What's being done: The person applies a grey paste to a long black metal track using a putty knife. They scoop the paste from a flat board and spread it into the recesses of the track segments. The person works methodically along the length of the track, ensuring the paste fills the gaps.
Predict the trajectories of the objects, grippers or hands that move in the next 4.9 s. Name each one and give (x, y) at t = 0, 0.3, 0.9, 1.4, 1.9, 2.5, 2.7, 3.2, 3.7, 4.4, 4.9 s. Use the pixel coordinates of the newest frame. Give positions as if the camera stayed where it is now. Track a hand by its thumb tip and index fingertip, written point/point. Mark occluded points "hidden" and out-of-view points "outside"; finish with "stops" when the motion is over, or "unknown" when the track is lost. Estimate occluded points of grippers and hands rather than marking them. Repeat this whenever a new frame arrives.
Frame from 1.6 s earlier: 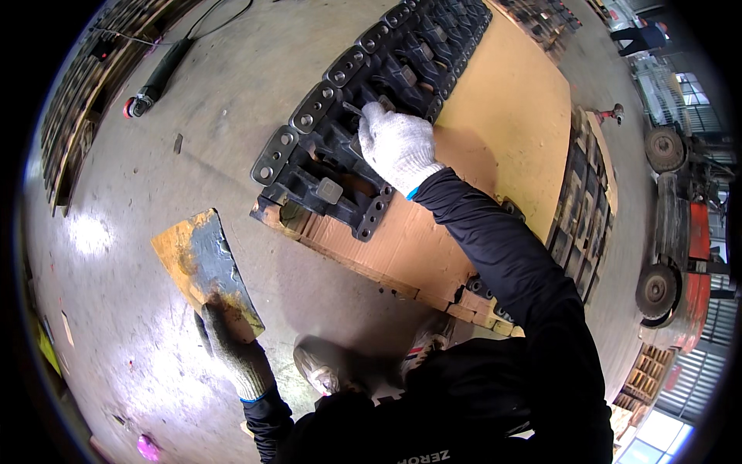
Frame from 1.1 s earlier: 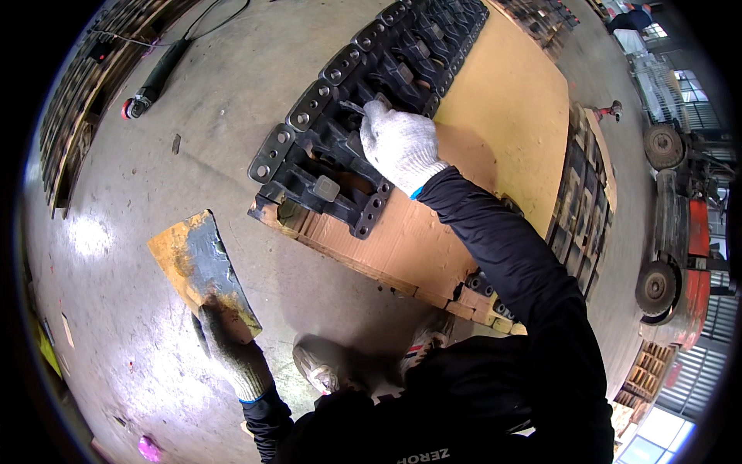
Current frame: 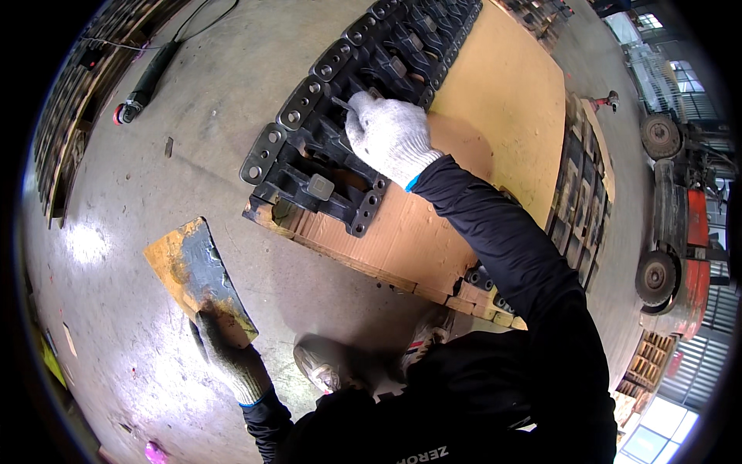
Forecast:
flat board with grey paste: (199, 278) (202, 277) (201, 279) (201, 281) (202, 280) (205, 277) (201, 281) (229, 253) (232, 246) (223, 250) (196, 270)
small metal putty knife: (342, 103) (340, 101) (341, 101) (345, 102) (353, 99) (349, 102) (351, 98) (295, 232) (278, 274) (269, 309) (374, 113)
left hand: (210, 320)/(206, 303) (231, 329)/(201, 305) (227, 331)/(203, 306) (224, 332)/(205, 307) (231, 330)/(204, 306) (228, 326)/(207, 305) (226, 325)/(209, 306) (230, 294)/(232, 270) (217, 285)/(235, 261) (215, 289)/(230, 268) (198, 304)/(214, 298)
right hand: (352, 115)/(362, 114) (348, 112)/(359, 111) (349, 117)/(360, 111) (356, 117)/(367, 113) (383, 117)/(370, 95) (369, 110)/(366, 99) (375, 117)/(367, 93) (319, 246)/(304, 220) (292, 260)/(300, 271) (315, 315)/(283, 303) (395, 118)/(392, 102)

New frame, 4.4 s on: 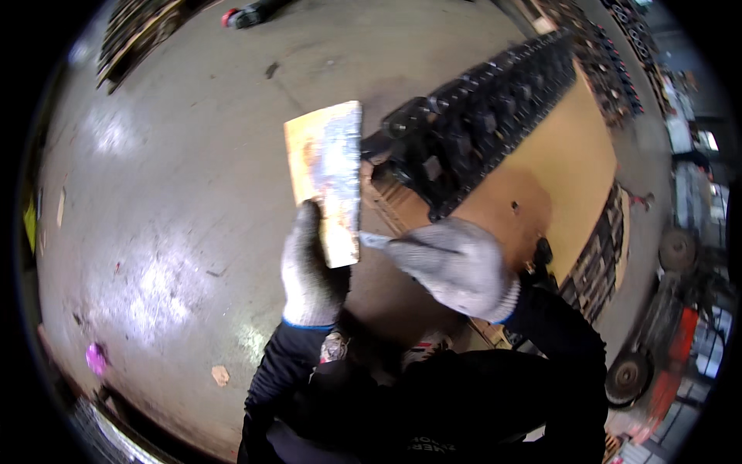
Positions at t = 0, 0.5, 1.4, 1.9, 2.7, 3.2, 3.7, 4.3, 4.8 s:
flat board with grey paste: (328, 176) (274, 185) (282, 186) (276, 188) (268, 190) stops
small metal putty knife: (377, 241) (494, 132) (470, 111) (465, 110) (474, 111) (468, 111) (463, 109) (474, 110) (467, 110)
left hand: (303, 207)/(322, 196) (262, 218)/(278, 220) (279, 219)/(284, 216) (265, 221)/(280, 219) (253, 223)/(271, 218) stops
right hand: (416, 263)/(399, 240) (509, 144)/(509, 131) (476, 126)/(481, 116) (470, 123)/(478, 123) (481, 124)/(487, 125) (474, 127)/(480, 128) (466, 125)/(475, 131) (480, 123)/(486, 122) (472, 126)/(481, 129)

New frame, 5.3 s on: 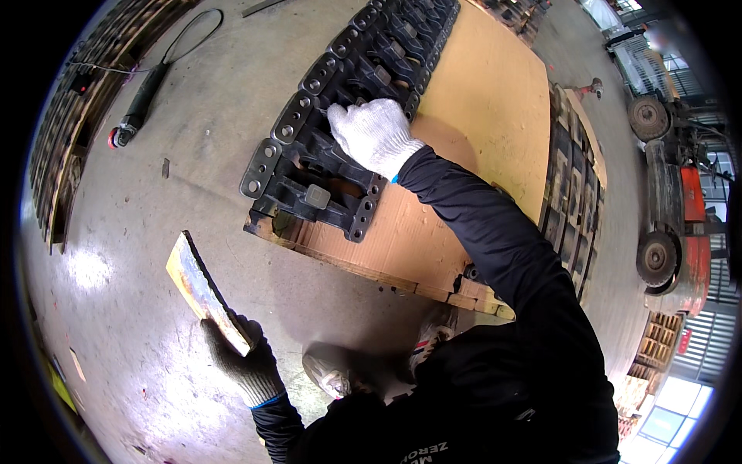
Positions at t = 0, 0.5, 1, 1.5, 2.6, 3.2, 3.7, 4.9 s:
flat board with grey paste: (204, 292) (203, 296) (206, 294) (207, 294) (202, 297) (203, 295) (194, 305) (159, 218)
small metal putty knife: (326, 110) (335, 110) (332, 111) (327, 113) (334, 113) (327, 112) (360, 125) (499, 139)
left hand: (206, 324)/(221, 313) (204, 328)/(216, 314) (206, 326)/(220, 314) (206, 326)/(221, 314) (205, 328)/(222, 318) (204, 326)/(221, 316) (205, 336)/(213, 326) (203, 270)/(190, 259)
right hand: (336, 126)/(344, 121) (349, 121)/(353, 115) (345, 126)/(353, 121) (342, 129)/(349, 126) (349, 126)/(354, 119) (340, 125)/(348, 123) (377, 135)/(379, 126) (509, 152)/(501, 145)

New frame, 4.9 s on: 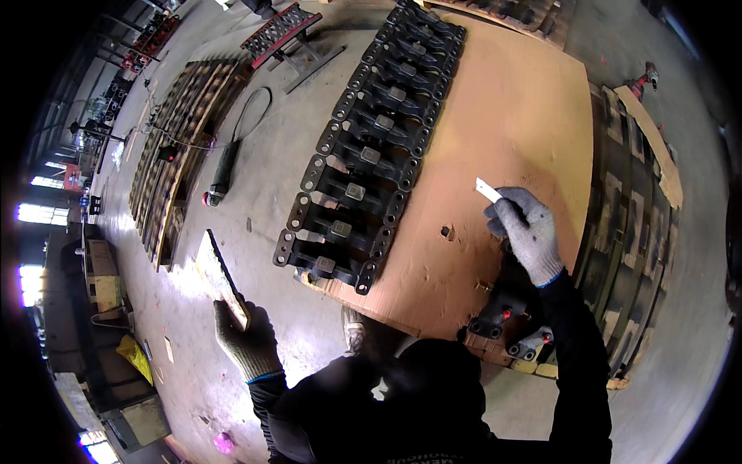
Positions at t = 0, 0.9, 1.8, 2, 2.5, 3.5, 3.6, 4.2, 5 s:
flat board with grey paste: (220, 278) (226, 256) (286, 392) (330, 444) outside outside outside outside (430, 269)
small metal putty knife: (489, 191) (420, 231) (414, 325) (448, 357) (496, 393) (456, 413) (453, 412) (516, 301) (409, 88)
left hand: (244, 306)/(238, 300) (251, 290)/(226, 283) (240, 412)/(282, 418) outside/(323, 457) outside outside outside outside (424, 329)/(445, 317)
right hand: (501, 204)/(495, 197) (433, 245)/(427, 235) (429, 340)/(419, 339) (463, 373)/(451, 370) (511, 403)/(497, 399) (467, 432)/(461, 414) (465, 433)/(458, 415) (532, 331)/(520, 314) (424, 74)/(417, 91)

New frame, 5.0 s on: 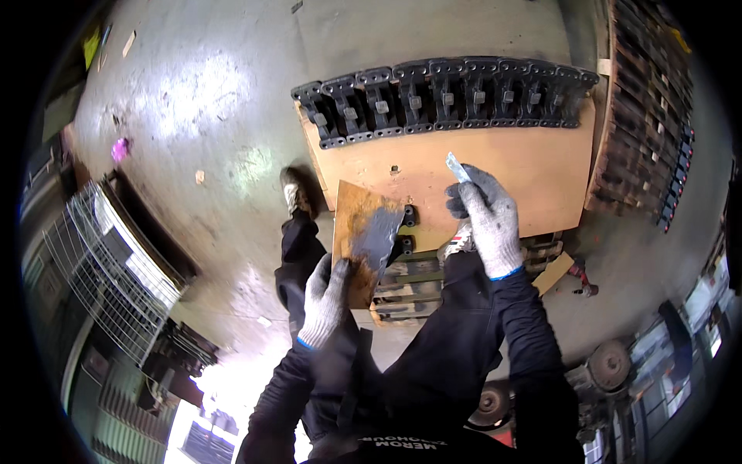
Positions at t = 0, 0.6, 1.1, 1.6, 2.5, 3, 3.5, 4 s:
flat board with grey paste: (364, 239) (368, 192) (353, 207) (347, 205) (343, 206) (344, 207) (342, 211) (340, 216)
small metal putty knife: (459, 171) (406, 130) (391, 160) (380, 187) (371, 201) (372, 209) (376, 173) (394, 100)
left hand: (344, 263)/(351, 254) (359, 207)/(366, 204) (365, 225)/(351, 223) (353, 229)/(350, 219) (338, 228)/(346, 214) (336, 227)/(348, 210) (337, 230)/(347, 214) (344, 239)/(344, 226)
right hand: (467, 185)/(461, 172) (418, 137)/(412, 128) (401, 167)/(394, 158) (395, 192)/(386, 181) (385, 202)/(374, 195) (384, 208)/(375, 203) (390, 181)/(382, 172) (407, 108)/(399, 100)

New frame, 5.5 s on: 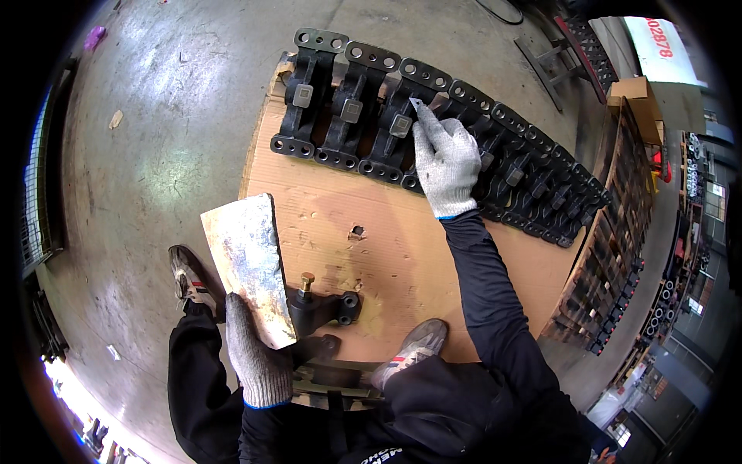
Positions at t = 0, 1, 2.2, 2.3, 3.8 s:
left hand: (232, 299)/(255, 278) (225, 303)/(260, 284) (235, 309)/(256, 288) (231, 308)/(256, 288) (266, 327)/(261, 293)

